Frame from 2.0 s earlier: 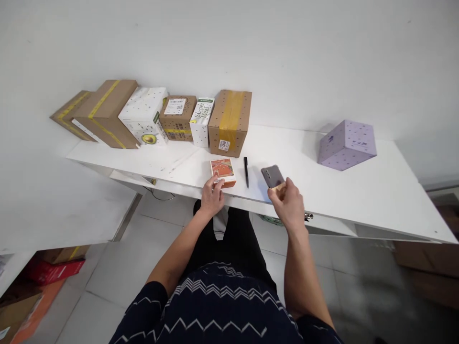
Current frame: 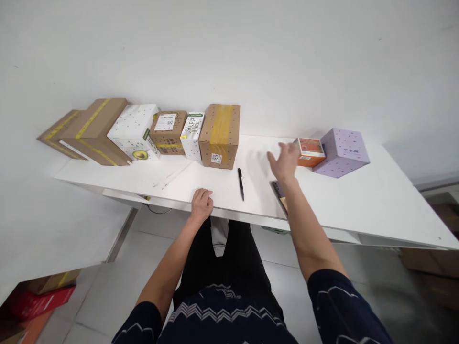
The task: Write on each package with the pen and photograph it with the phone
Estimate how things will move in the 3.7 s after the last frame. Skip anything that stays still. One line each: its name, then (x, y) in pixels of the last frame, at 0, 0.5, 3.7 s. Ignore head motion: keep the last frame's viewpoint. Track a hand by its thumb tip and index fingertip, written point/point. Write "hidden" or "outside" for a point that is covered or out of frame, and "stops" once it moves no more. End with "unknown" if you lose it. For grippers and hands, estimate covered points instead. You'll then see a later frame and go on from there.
long dotted brown cardboard box: (219, 136) (220, 137) (223, 182)
black pen: (241, 183) (241, 183) (278, 193)
left hand: (208, 198)/(212, 194) (209, 157)/(201, 140) (188, 203)/(186, 192)
right hand: (268, 153)/(279, 144) (226, 147)/(232, 138) (266, 193)/(265, 181)

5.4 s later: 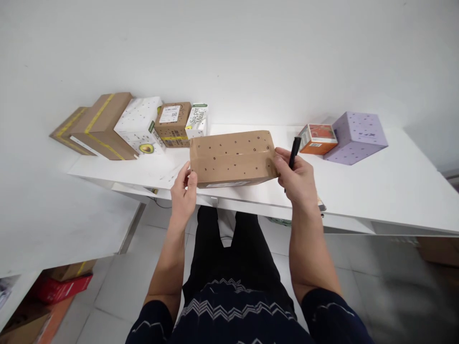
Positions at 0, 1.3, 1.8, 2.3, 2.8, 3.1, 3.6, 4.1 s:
smartphone with sticker on its back: (320, 204) (320, 204) (320, 204) (320, 204) (320, 204) (320, 204) (320, 204) (297, 186)
black pen: (293, 157) (254, 144) (248, 145) (246, 146) (246, 146) (273, 142) (272, 175) (264, 181)
left hand: (194, 173)/(189, 163) (214, 174)/(215, 166) stops
right hand: (275, 155)/(274, 149) (233, 145)/(232, 155) (227, 149)/(227, 158) (225, 150)/(228, 161) (227, 150)/(229, 162) (258, 137)/(250, 147) (266, 178)/(270, 183) (288, 192)/(312, 179)

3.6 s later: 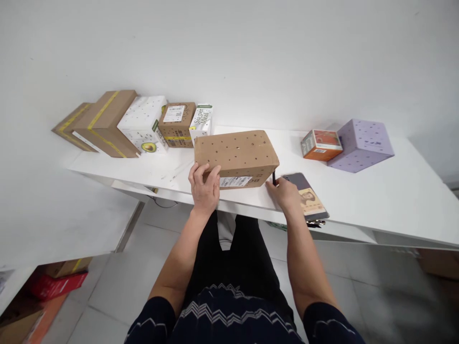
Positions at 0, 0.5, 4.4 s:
right hand: (268, 182)/(272, 187) (290, 197)/(315, 185) (299, 193)/(310, 184)

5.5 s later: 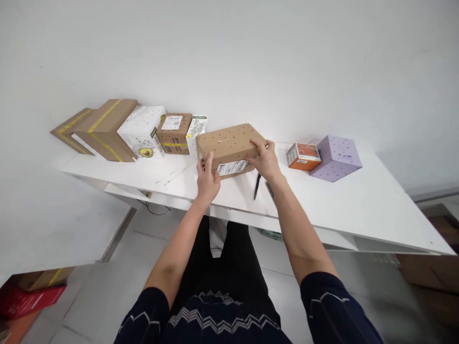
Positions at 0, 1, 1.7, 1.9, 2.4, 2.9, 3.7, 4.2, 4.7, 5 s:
long dotted brown cardboard box: (231, 150) (280, 136) stops
black pen: (257, 185) (257, 185) (258, 182) (258, 183) (255, 180) (261, 187) (270, 188) (271, 178) (246, 171) (247, 172)
slim white Super Meal avocado box: (196, 132) (200, 128) (204, 177) (207, 188) (207, 189) (205, 187) (213, 180) (211, 178) (212, 177) (215, 182)
left hand: (219, 170)/(212, 152) (209, 139)/(198, 128) (185, 180)/(183, 177) (190, 196)/(189, 195) (201, 216)/(192, 199) (204, 208)/(200, 197) (207, 202)/(193, 184) (199, 192)/(197, 178) (198, 188)/(183, 170) (201, 179)/(190, 169)
right hand: (248, 159)/(252, 140) (255, 140)/(255, 128) (256, 194)/(253, 190) (258, 194)/(256, 192) (254, 184)/(258, 174) (260, 186)/(259, 182) (269, 185)/(273, 192) (272, 176)/(266, 174) (242, 168)/(239, 162) (241, 170)/(240, 165)

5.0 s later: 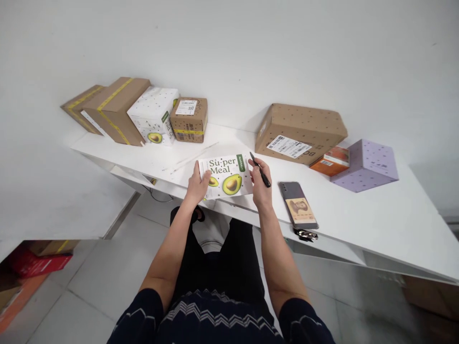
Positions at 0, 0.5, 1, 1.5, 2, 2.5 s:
black pen: (260, 169) (254, 168) (250, 171) (248, 171) (249, 171) (259, 178)
left hand: (210, 171)/(199, 160) (234, 196)/(236, 187) stops
right hand: (255, 166)/(254, 160) (242, 162)/(242, 169) (234, 168)/(233, 173) (232, 169)/(232, 174) (234, 167)/(233, 173) (261, 177)/(255, 168)

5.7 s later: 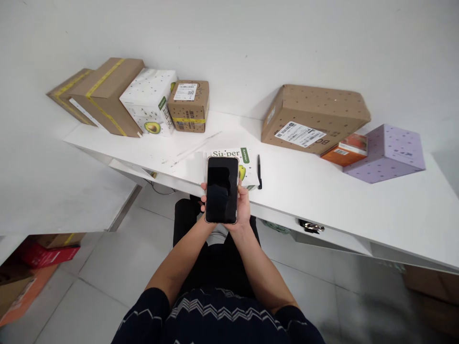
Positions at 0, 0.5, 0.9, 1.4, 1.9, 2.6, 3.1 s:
smartphone with sticker on its back: (222, 190) (222, 189) (227, 190) (304, 182) (290, 182) (299, 189) (299, 189)
slim white Super Meal avocado box: (233, 162) (233, 162) (233, 162) (233, 162) (233, 162) (240, 162) (375, 81)
right hand: (238, 181)/(211, 176) (238, 180)/(211, 176) (243, 183)/(216, 178) (296, 189)/(310, 179) (283, 187)/(294, 178) (265, 180)/(260, 171) (412, 104)/(402, 105)

